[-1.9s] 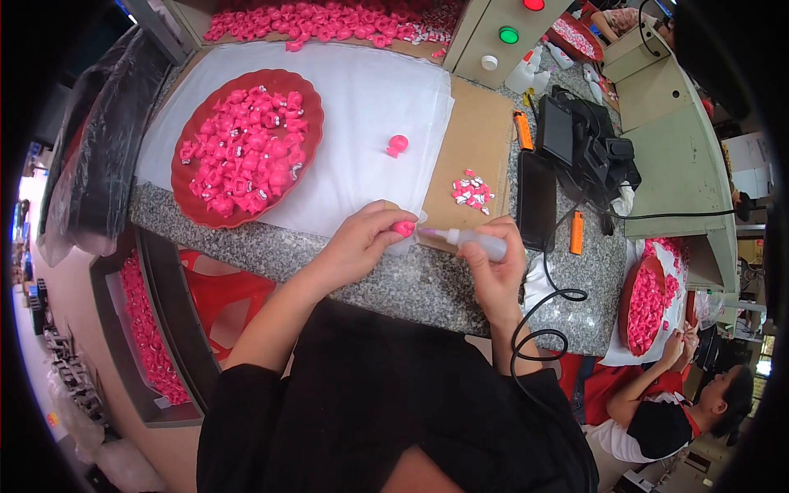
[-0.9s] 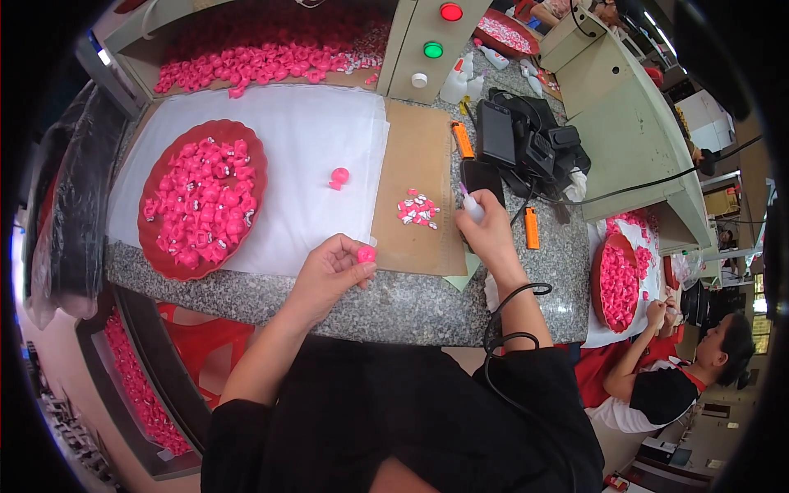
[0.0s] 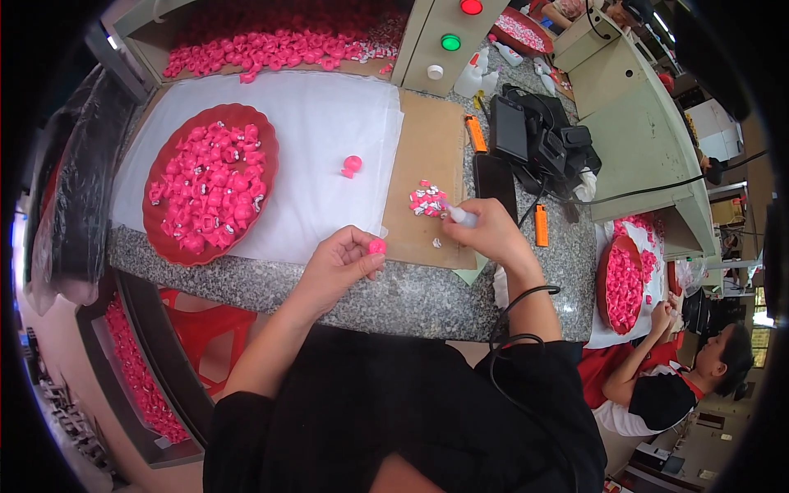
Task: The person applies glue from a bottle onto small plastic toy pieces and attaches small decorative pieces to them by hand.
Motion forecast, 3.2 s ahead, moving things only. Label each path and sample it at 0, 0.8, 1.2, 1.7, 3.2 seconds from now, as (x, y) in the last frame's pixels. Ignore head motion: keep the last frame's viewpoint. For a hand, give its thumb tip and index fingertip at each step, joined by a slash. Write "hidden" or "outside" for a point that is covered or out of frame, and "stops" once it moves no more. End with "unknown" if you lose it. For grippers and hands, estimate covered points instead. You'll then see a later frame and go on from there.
clear glue bottle with purple nozzle: (464, 217) (425, 243) (420, 242) (419, 243) (438, 228)
pink plastic toy piece: (351, 165) (351, 165) (351, 165) (351, 165) (363, 217)
left hand: (382, 257)/(378, 250) (383, 253)/(386, 238) (385, 254)/(389, 242) (389, 254)/(393, 240) (371, 231)/(364, 218)
right hand: (449, 235)/(451, 231) (398, 249)/(399, 247) (397, 246)/(399, 247) (396, 245)/(395, 247) (443, 225)/(436, 211)

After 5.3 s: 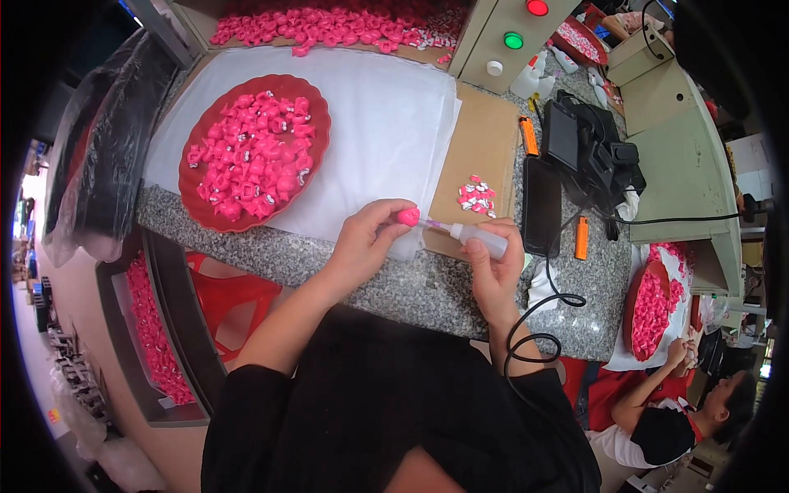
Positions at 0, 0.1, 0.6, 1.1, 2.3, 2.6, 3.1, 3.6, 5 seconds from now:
clear glue bottle with purple nozzle: (481, 239) (481, 239) (480, 238) (490, 235) (520, 195) (510, 189) (505, 190) (494, 255) (469, 266)
pink plastic toy piece: (408, 216) (408, 217) (411, 224) (410, 223) (429, 246) (449, 253) (449, 255) (438, 252) (429, 250)
small pink and white decorative piece: hidden hidden hidden hidden hidden hidden hidden (470, 238) (441, 253)
left hand: (407, 229)/(411, 210) (407, 226)/(413, 210) (406, 229)/(419, 215) (405, 230)/(418, 214) (418, 236)/(416, 231) (423, 243)/(417, 234) (451, 272)/(441, 249) (427, 256)/(440, 247) (426, 255)/(433, 237)
right hand: (475, 241)/(482, 233) (475, 241)/(483, 233) (472, 239)/(480, 229) (475, 237)/(486, 227) (503, 198)/(509, 202) (495, 196)/(500, 193) (490, 198)/(499, 192) (480, 240)/(477, 241) (452, 254)/(450, 254)

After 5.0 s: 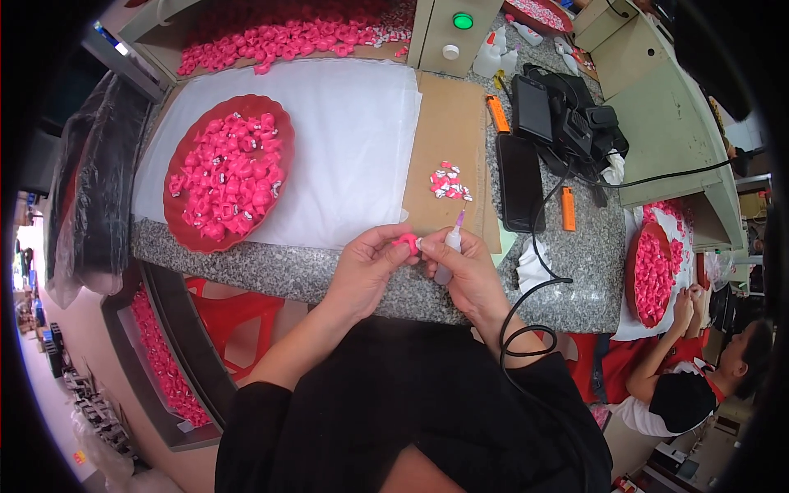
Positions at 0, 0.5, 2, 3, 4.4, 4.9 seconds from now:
clear glue bottle with purple nozzle: (449, 253) (438, 259) (469, 245) (460, 241) (453, 221) (467, 214)
handful of pink plastic toy pieces: hidden hidden (340, 34) (351, 120) (348, 163) (348, 163)
pink plastic toy piece: hidden hidden hidden hidden (403, 204) (410, 228)
left hand: (405, 247)/(411, 229) (408, 252)/(411, 235) (379, 40)/(359, 20) (376, 130)/(373, 116) (417, 222)/(410, 200) (419, 243)/(418, 224)
right hand: (430, 243)/(428, 244) (420, 248)/(420, 249) (455, 237)/(459, 236) (445, 230)/(447, 232) (460, 211)/(451, 205) (469, 216)/(461, 200)

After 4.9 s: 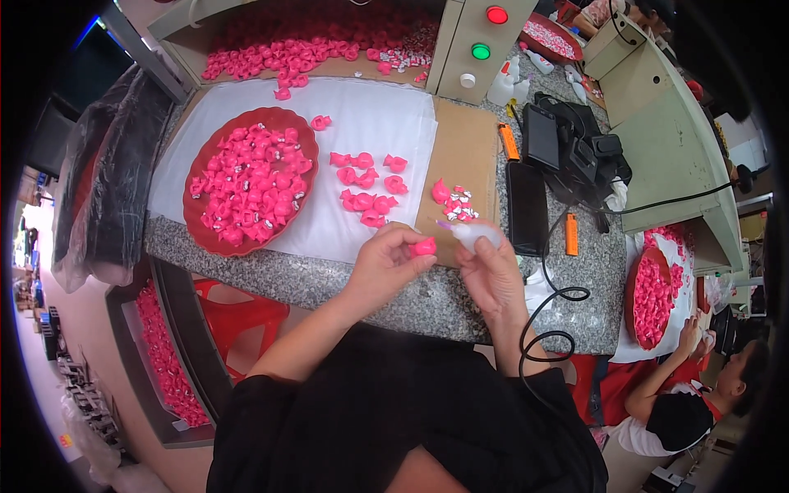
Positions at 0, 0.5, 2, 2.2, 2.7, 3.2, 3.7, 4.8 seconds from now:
clear glue bottle with purple nozzle: (477, 237) (488, 259) hidden (485, 258) (484, 258) (500, 237) (513, 231) (485, 234)
left hand: (430, 262)/(430, 244) (422, 255)/(418, 238) (412, 256)/(419, 237) (410, 254)/(420, 236) (412, 257)/(428, 239) (414, 258)/(421, 240) (424, 265)/(412, 252) (428, 270)/(417, 257)
right hand: (479, 239)/(472, 223) (480, 261)/(489, 247) unknown

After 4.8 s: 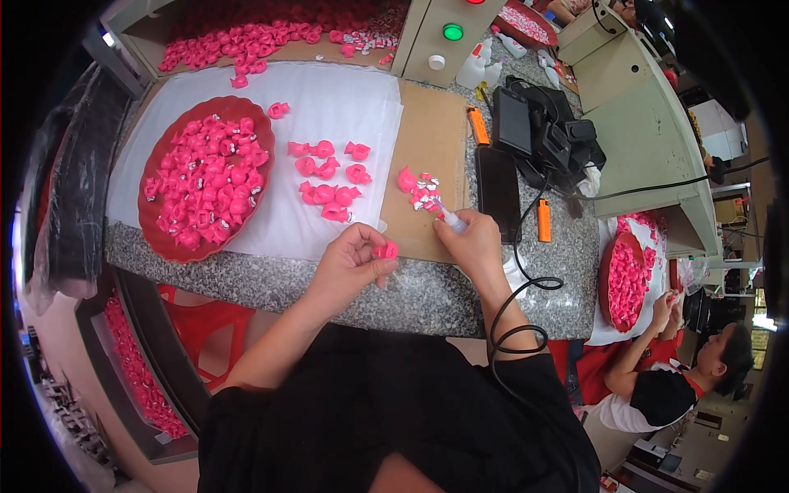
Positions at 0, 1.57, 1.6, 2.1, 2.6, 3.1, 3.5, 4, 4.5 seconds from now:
clear glue bottle with purple nozzle: (454, 222) (418, 263) (418, 263) (424, 259) (425, 259) (426, 255) (443, 236) (444, 256) (440, 259)
pink plastic toy piece: (386, 250) (384, 253) (384, 254) (389, 253) (202, 203) hidden hidden hidden hidden
pink plastic toy piece: (335, 213) (335, 213) (335, 213) (335, 213) (335, 213) (326, 208) (357, 229) (369, 236) (370, 239)
small pink and white decorative piece: (439, 217) hidden hidden (387, 248) hidden hidden hidden hidden hidden
left hand: (396, 263)/(384, 250) (390, 261)/(392, 247) (390, 261)/(392, 248) (388, 264)/(393, 244) (214, 206)/(196, 185) (346, 213)/(318, 211) (360, 240)/(359, 217) (374, 250)/(369, 232) (375, 251)/(368, 234)
right hand: (439, 227)/(450, 227) (401, 255)/(400, 257) (401, 256)/(400, 257) (413, 243)/(406, 254) (429, 235)/(411, 248) (434, 238)/(419, 238) (439, 238)/(440, 221) (437, 259)/(444, 246) (425, 265)/(440, 248)

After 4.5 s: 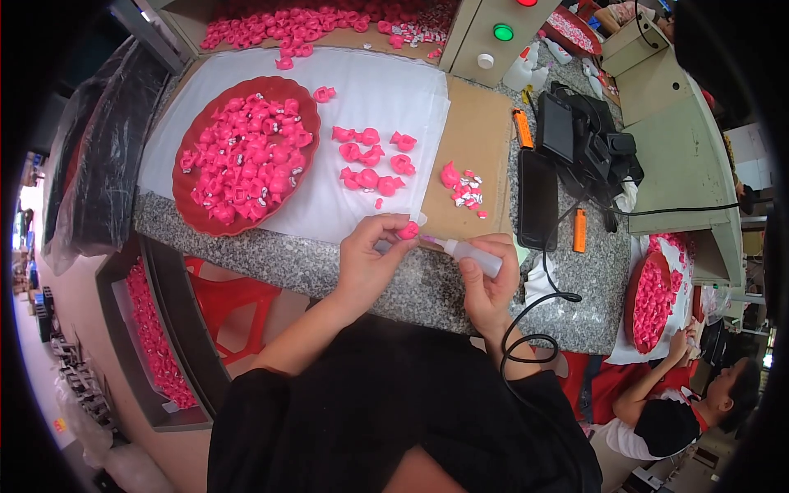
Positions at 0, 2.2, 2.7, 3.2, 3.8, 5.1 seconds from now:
clear glue bottle with purple nozzle: (476, 258) (496, 242) (505, 237) (517, 220) (500, 237) (457, 253)
pink plastic toy piece: (408, 230) (409, 234) (411, 244) (413, 249) (421, 246) (421, 256)
small pink and white decorative piece: (482, 214) (482, 214) (482, 214) (482, 214) (466, 232) hidden
left hand: (411, 243)/(406, 226) (407, 247)/(414, 227) (418, 259)/(409, 242) (424, 264)/(416, 247) (421, 256)/(416, 251) (426, 266)/(432, 252)
right hand: (461, 262)/(477, 246) (483, 248)/(494, 235) (512, 228)/(502, 219) (490, 213)/(502, 224) (471, 232)/(473, 237) (431, 263)/(437, 263)

